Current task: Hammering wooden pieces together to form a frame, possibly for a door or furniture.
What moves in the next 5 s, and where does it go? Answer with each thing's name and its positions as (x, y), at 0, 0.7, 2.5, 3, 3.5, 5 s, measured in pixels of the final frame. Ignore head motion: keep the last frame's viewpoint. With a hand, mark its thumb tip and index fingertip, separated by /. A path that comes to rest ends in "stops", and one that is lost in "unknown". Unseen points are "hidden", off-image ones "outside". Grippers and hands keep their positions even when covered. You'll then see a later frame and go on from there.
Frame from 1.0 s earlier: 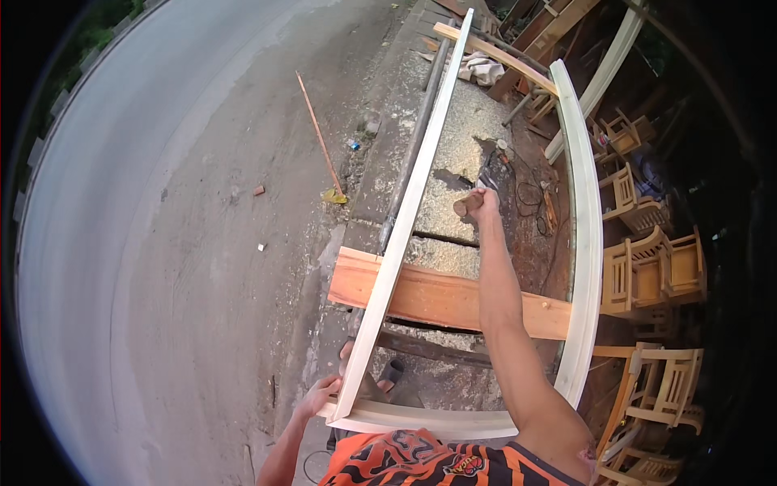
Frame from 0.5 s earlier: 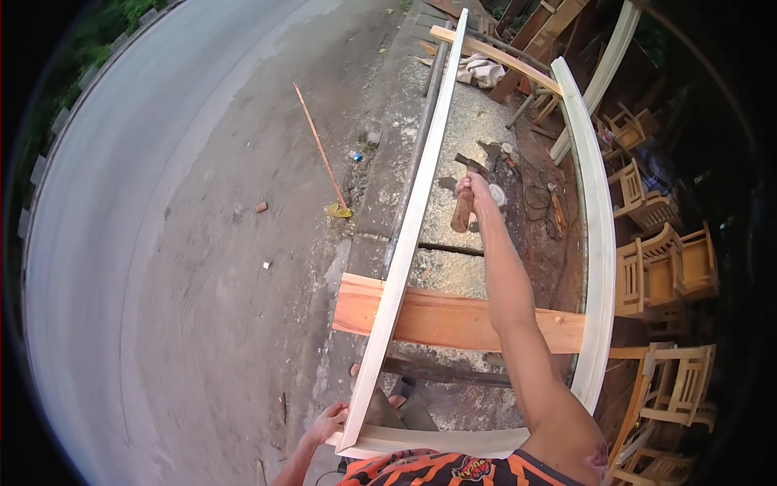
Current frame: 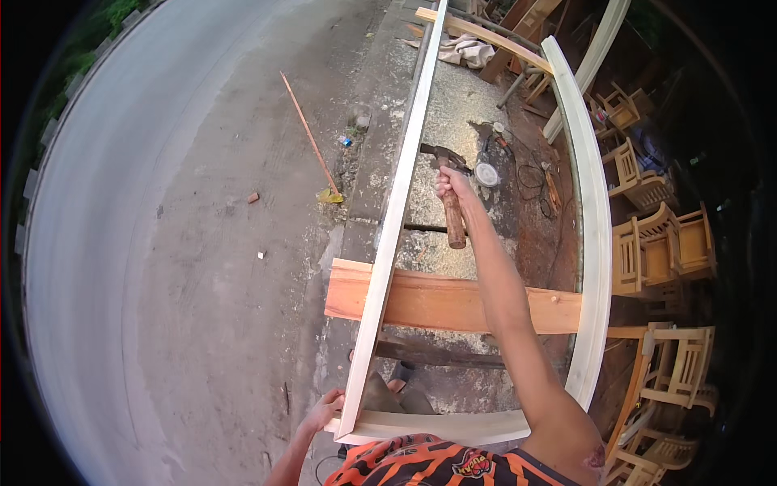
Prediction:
claw hammer with wooden handle: (449, 194) (482, 318) outside (373, 481) (371, 477) (379, 339)
left hand: (344, 397)/(349, 397) (341, 385)/(351, 383) (357, 409)/(363, 363) (353, 365)/(378, 375) (353, 366)/(380, 375) (406, 425)/(398, 410)
right hand: (443, 168)/(446, 176) (471, 293)/(471, 301) outside (389, 457)/(387, 462) (389, 460)/(384, 463) (383, 340)/(381, 331)

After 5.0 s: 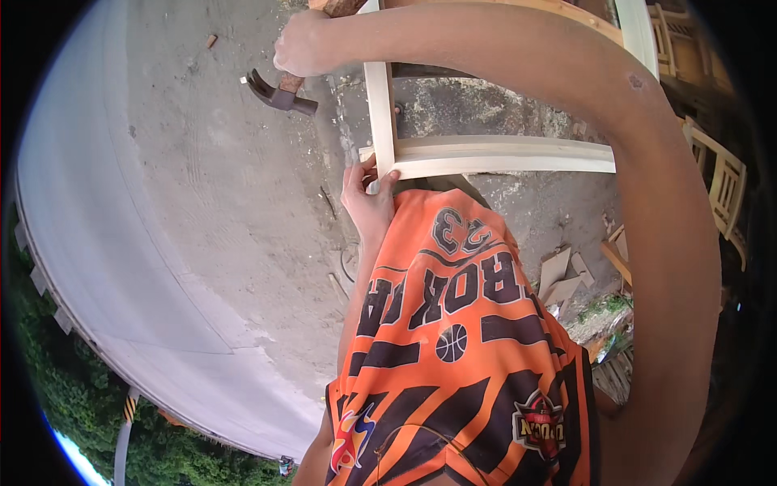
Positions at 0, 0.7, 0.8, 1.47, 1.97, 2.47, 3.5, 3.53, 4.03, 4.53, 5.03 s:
claw hammer with wooden handle: (299, 63) (347, 50) (416, 32) (565, 277) (593, 248) (590, 204) (591, 209) (591, 206) (613, 228) (643, 201) (655, 161)
left hand: (397, 175)/(379, 157) (351, 145)/(346, 132) (355, 132)/(356, 128) (364, 130)/(364, 129) (599, 148)/(583, 141) (609, 122)/(629, 117) (605, 132)/(620, 125) (604, 133)/(620, 126) (610, 157)/(615, 137) (600, 151)/(593, 144) (661, 69)/(661, 69)
right hand: (302, 60)/(299, 53) (371, 56)/(372, 44) (435, 52)/(442, 46) (567, 256)/(564, 265) (594, 238)/(591, 241) (600, 198)/(601, 201) (602, 192)/(604, 203) (603, 193)/(604, 203) (617, 223)/(617, 225) (645, 191)/(646, 194) (656, 156)/(653, 156)

